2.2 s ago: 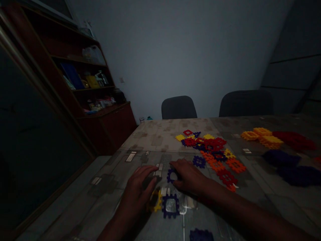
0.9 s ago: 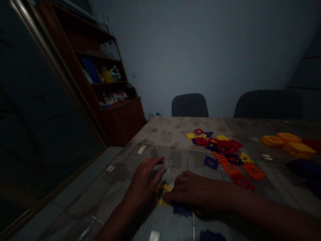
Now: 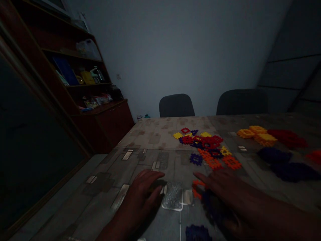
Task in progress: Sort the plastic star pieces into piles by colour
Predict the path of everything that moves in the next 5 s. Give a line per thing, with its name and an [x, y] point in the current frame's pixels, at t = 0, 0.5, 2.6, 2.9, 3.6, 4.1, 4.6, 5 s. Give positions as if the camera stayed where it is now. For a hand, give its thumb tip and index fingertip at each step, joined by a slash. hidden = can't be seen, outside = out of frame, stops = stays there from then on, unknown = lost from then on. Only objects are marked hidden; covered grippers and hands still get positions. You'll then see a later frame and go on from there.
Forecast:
purple square frame piece: hidden hidden [251, 205] [251, 201] [237, 231] [230, 232] [230, 234] [230, 235]
purple square frame piece: [212, 207] [237, 235] [237, 235] [237, 235] [237, 235] [235, 238] stops
stack of purple square pieces: [198, 234] [198, 234] [198, 234] [198, 234] [201, 240] stops
left hand: [159, 186]/[164, 176] [175, 213]/[183, 202] [181, 223]/[190, 200] [186, 235]/[191, 205] outside/[204, 217] outside/[202, 216] outside/[202, 217] outside/[203, 217]
right hand: [223, 213]/[193, 177] [218, 177]/[207, 171] [265, 216]/[236, 191] [256, 205]/[246, 179] outside/[223, 193] outside/[210, 198] outside/[208, 200] outside/[207, 199]

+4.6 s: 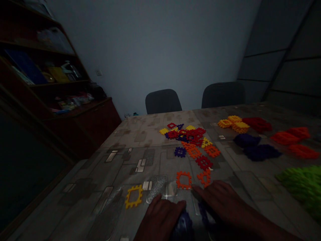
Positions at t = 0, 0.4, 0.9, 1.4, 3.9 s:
purple square frame piece: [209, 215] [210, 215] [211, 217] [211, 218] [286, 138]
purple square frame piece: [210, 218] [211, 218] [212, 219] [212, 220] [288, 139]
stack of purple square pieces: [183, 226] [183, 226] [183, 227] [182, 227] [205, 190]
left hand: outside/[185, 205] outside/[185, 205] outside/[185, 205] outside/[186, 204] [206, 201]/[209, 165]
right hand: [215, 222]/[190, 188] [218, 220]/[190, 188] [216, 223]/[192, 190] [216, 223]/[192, 191] [289, 148]/[266, 123]

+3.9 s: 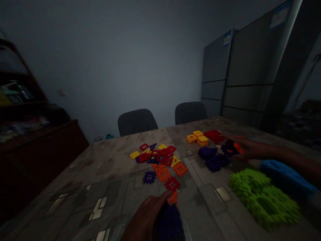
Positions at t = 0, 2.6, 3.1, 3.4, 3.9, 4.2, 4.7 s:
stack of purple square pieces: [169, 222] [217, 157] [217, 159] stops
left hand: [170, 236]/[174, 188] [212, 158]/[209, 169] [211, 160]/[212, 165] [211, 160]/[211, 164] [209, 165]/[209, 168] [211, 168]/[209, 166] [210, 168]/[205, 165]
right hand: [232, 156]/[216, 137] [212, 158]/[213, 155] [216, 159]/[214, 156] [216, 159]/[212, 156] [225, 168]/[216, 161] [223, 164]/[217, 163] [229, 166]/[224, 162]

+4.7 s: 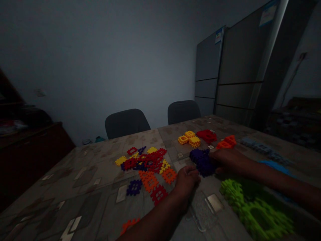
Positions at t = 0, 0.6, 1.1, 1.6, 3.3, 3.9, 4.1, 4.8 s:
left hand: [201, 173]/[196, 169] [202, 180]/[198, 167] [204, 176]/[198, 166] [205, 179]/[199, 165] [204, 185]/[202, 170] [102, 206]/[108, 198] [73, 219]/[81, 210] unknown
right hand: [221, 169]/[216, 165] [221, 158]/[213, 153] [222, 164]/[210, 153] [216, 172]/[200, 158] [218, 149]/[209, 147] [166, 179]/[161, 183] unknown

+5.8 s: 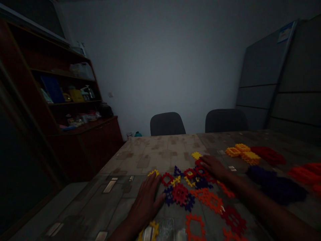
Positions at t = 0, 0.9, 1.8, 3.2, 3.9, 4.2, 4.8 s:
orange square frame piece: [196, 228] [196, 228] [196, 228] outside outside outside outside
orange window square piece: [213, 202] [213, 202] [213, 202] outside outside stops
yellow star piece: [197, 155] [187, 174] stops
red star piece: [180, 194] [180, 194] [173, 210] [169, 206] stops
bunch of red pieces: [203, 168] [198, 189] [196, 190] stops
left hand: [162, 194]/[160, 177] [155, 181]/[155, 172] [165, 211]/[170, 195] outside outside outside outside
right hand: [195, 170]/[193, 163] [202, 174]/[197, 172] [233, 221]/[222, 217] outside outside outside outside

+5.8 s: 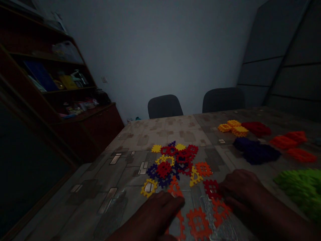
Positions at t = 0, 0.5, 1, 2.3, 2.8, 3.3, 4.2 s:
orange triangle piece: [175, 188] [175, 188] [175, 188] [174, 189] [172, 191] [183, 194] [221, 204]
orange square piece: [203, 169] [203, 169] [201, 170] [206, 186] hidden hidden hidden
left hand: outside/[185, 203] [160, 206]/[174, 197] [156, 207]/[171, 197] [163, 189]/[171, 187] [166, 196]/[170, 198] [180, 202]/[180, 206] [153, 177]/[162, 168]
right hand: [222, 195]/[222, 197] [218, 180]/[210, 176] [205, 174]/[197, 167] [216, 202]/[204, 188] [214, 200]/[205, 192] [210, 202]/[198, 187] [223, 199]/[228, 204]

